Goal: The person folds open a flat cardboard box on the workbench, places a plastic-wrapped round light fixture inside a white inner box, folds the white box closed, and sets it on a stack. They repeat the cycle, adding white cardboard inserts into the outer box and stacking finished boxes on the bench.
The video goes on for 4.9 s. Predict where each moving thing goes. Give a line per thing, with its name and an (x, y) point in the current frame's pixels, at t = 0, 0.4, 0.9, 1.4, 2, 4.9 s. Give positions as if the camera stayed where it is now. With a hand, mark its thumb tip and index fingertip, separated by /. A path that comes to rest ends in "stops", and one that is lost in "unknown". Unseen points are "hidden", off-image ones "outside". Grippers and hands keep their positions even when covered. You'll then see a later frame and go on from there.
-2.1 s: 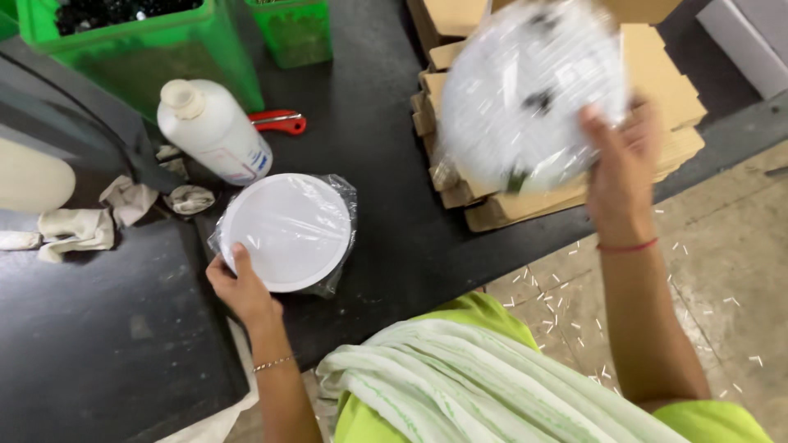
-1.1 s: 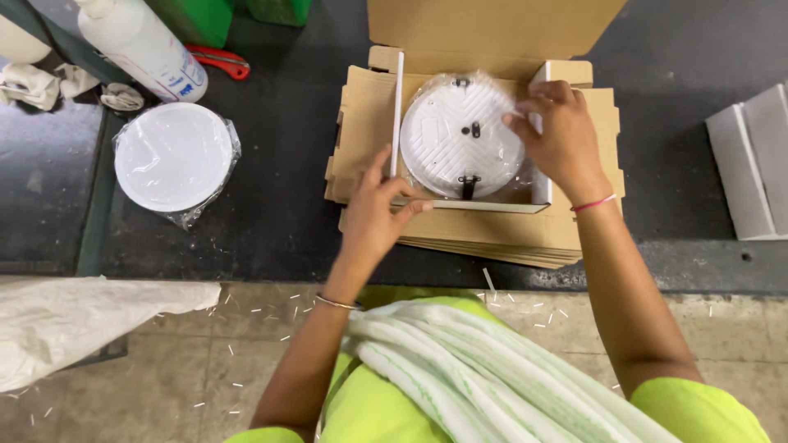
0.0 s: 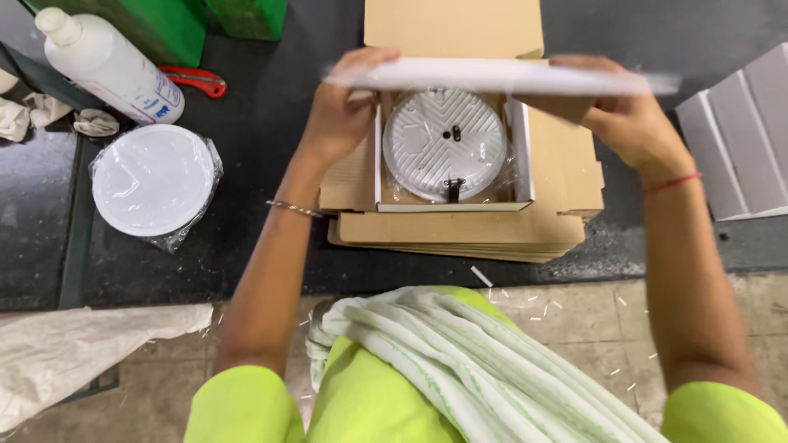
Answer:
white and brown folding cardboard box: (453, 138) (442, 120) (437, 98) outside outside hidden
left hand: (387, 97)/(392, 54) (384, 228)/(382, 164) (388, 190)/(373, 127) outside outside unknown
right hand: (561, 101)/(556, 71) (527, 230)/(516, 153) (535, 196)/(532, 135) outside outside (558, 163)/(570, 174)

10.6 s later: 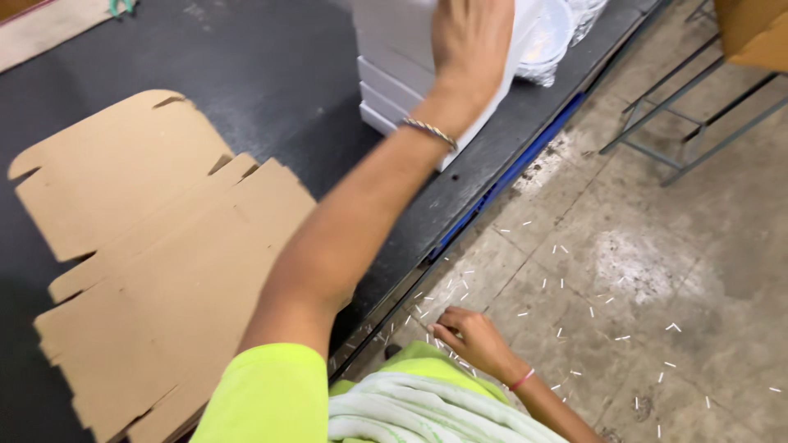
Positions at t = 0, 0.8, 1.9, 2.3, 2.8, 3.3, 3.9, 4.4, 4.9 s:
white and brown folding cardboard box: (412, 22) (453, 10) hidden hidden hidden hidden hidden (398, 15) (398, 15)
white and brown folding cardboard box: (179, 295) (179, 295) (179, 295) (208, 279) (180, 281) (207, 280) (213, 276) (219, 275) (221, 280)
left hand: (488, 10)/(486, 6) (504, 73)/(428, 2) (338, 392)/(336, 375) (144, 377)/(93, 393) (101, 396)/(74, 389) (243, 307)/(172, 301) (167, 281)/(146, 275) (127, 259)/(112, 258) (176, 265)/(153, 253)
right hand: (432, 329)/(445, 336) (449, 308)/(456, 314) (314, 319)/(315, 321) (335, 195)/(345, 176) (339, 200)/(333, 180) (285, 257)/(285, 210) (257, 210)/(260, 218) (224, 197)/(232, 177) (234, 223)/(227, 199)

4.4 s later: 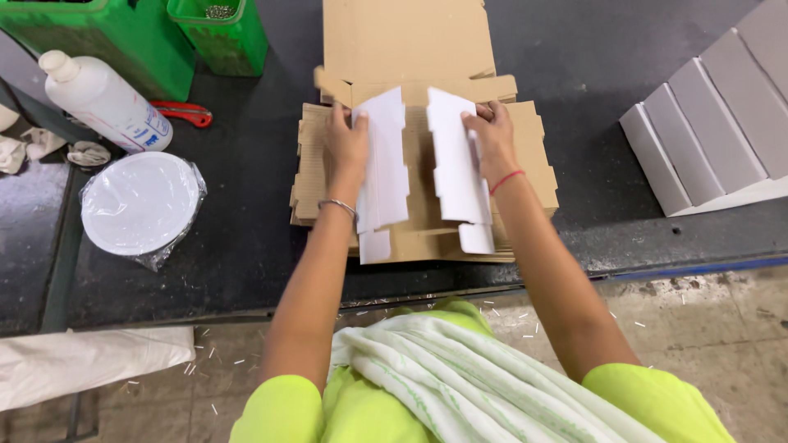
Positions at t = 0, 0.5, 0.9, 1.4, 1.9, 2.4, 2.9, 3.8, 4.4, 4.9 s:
left hand: (365, 106)/(350, 99) (387, 136)/(378, 114) (354, 90)/(358, 99) (333, 85)/(349, 101) (370, 292)/(356, 261) (380, 238)/(378, 210) (346, 231)/(340, 211) (325, 104)/(361, 117) (370, 141)/(348, 123) (373, 150)/(351, 129)
right hand: (463, 108)/(475, 95) (446, 134)/(454, 111) (461, 88)/(462, 100) (475, 79)/(462, 98) (497, 248)/(495, 242) (434, 277)/(434, 258) (450, 228)/(442, 223) (460, 230)/(450, 220) (431, 243)/(393, 231) (422, 249)/(425, 229)

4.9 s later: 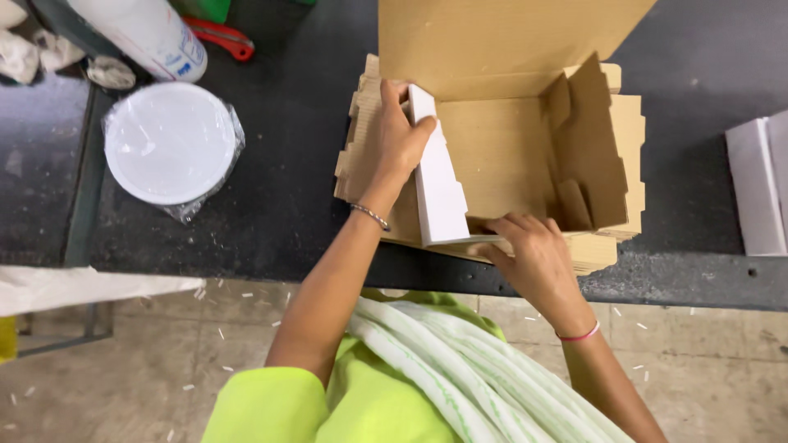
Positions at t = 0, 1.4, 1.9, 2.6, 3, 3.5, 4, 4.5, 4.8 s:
white and brown folding cardboard box: (495, 158) (534, 121) (531, 118) (466, 113) (473, 107) (461, 98) (465, 94) stops
left hand: (432, 118)/(411, 89) (512, 189)/(499, 150) (475, 171)/(469, 160) (404, 162)/(416, 163) (492, 218)/(471, 182) (467, 167)/(451, 160) (483, 173)/(473, 157) (478, 166)/(486, 133) (478, 165)/(487, 132)
right hand: (475, 251)/(483, 229) (520, 194)/(532, 181) (487, 207)/(509, 192) (551, 186)/(551, 158) (570, 174)/(555, 152) (543, 153)/(537, 134) (532, 170)/(517, 130) (495, 155)/(496, 114) (474, 75)/(488, 104)

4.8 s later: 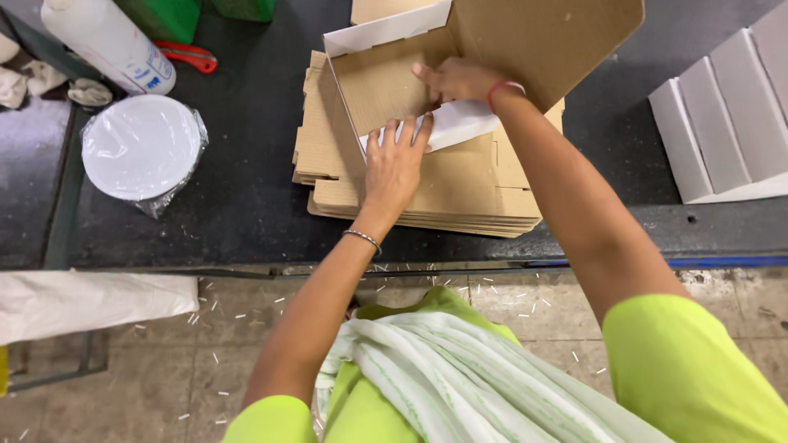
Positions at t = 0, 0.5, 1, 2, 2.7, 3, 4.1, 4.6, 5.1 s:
plastic-wrapped round white light fixture: (142, 148) (142, 148) (142, 148) (142, 148) (151, 58) (392, 50) (392, 128) (392, 128) hidden
white and brown folding cardboard box: (406, 84) (412, 82) (412, 88) (430, 108) (420, 118) (414, 139) (420, 128) (425, 120) (421, 135)
left hand: (424, 145)/(427, 114) (430, 150)/(433, 123) (435, 149)/(425, 146) (268, 109)/(226, 89) (125, 79)/(62, 49) (360, 85)/(357, 45) outside (335, 102)/(353, 82) (364, 215)/(365, 152)
right hand: (412, 67)/(434, 96) (419, 104)/(462, 123) (439, 152)/(448, 128) (502, 123)/(505, 101) (437, 188)/(433, 179) (441, 199)/(442, 189) outside (531, 109)/(515, 85) (489, 217)/(490, 143)

